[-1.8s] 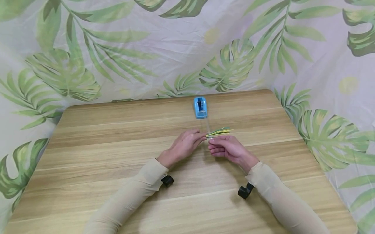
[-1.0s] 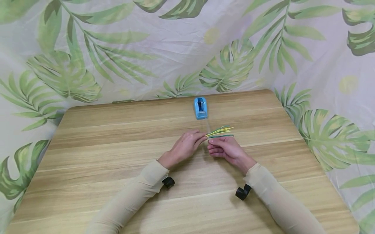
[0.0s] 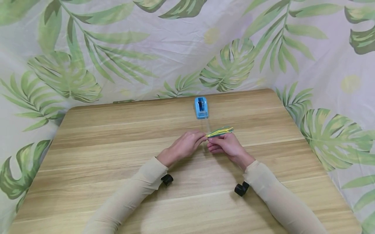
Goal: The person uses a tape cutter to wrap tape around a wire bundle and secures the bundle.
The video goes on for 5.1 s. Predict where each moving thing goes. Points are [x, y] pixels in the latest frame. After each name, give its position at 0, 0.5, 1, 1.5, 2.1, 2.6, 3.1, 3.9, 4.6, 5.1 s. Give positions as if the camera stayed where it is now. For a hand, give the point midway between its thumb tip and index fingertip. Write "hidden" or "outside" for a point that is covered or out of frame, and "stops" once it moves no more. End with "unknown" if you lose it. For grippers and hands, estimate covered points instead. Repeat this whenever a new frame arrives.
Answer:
left hand: [200, 139] [200, 139] [200, 139] [199, 139] [200, 139] [198, 138] [196, 138] [195, 139] [185, 130] [187, 133]
right hand: [201, 139] [200, 138] [202, 139] [201, 139] [201, 137] [202, 131] [207, 129] [206, 135] stops

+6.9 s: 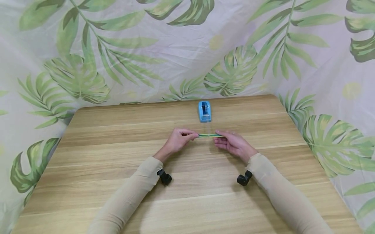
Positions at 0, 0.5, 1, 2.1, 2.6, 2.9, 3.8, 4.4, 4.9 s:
left hand: [191, 135] [187, 128] [189, 131] [189, 132] [190, 132] [190, 129] stops
right hand: [209, 132] [209, 131] [208, 132] [211, 127] [207, 130] [207, 128] [210, 127] stops

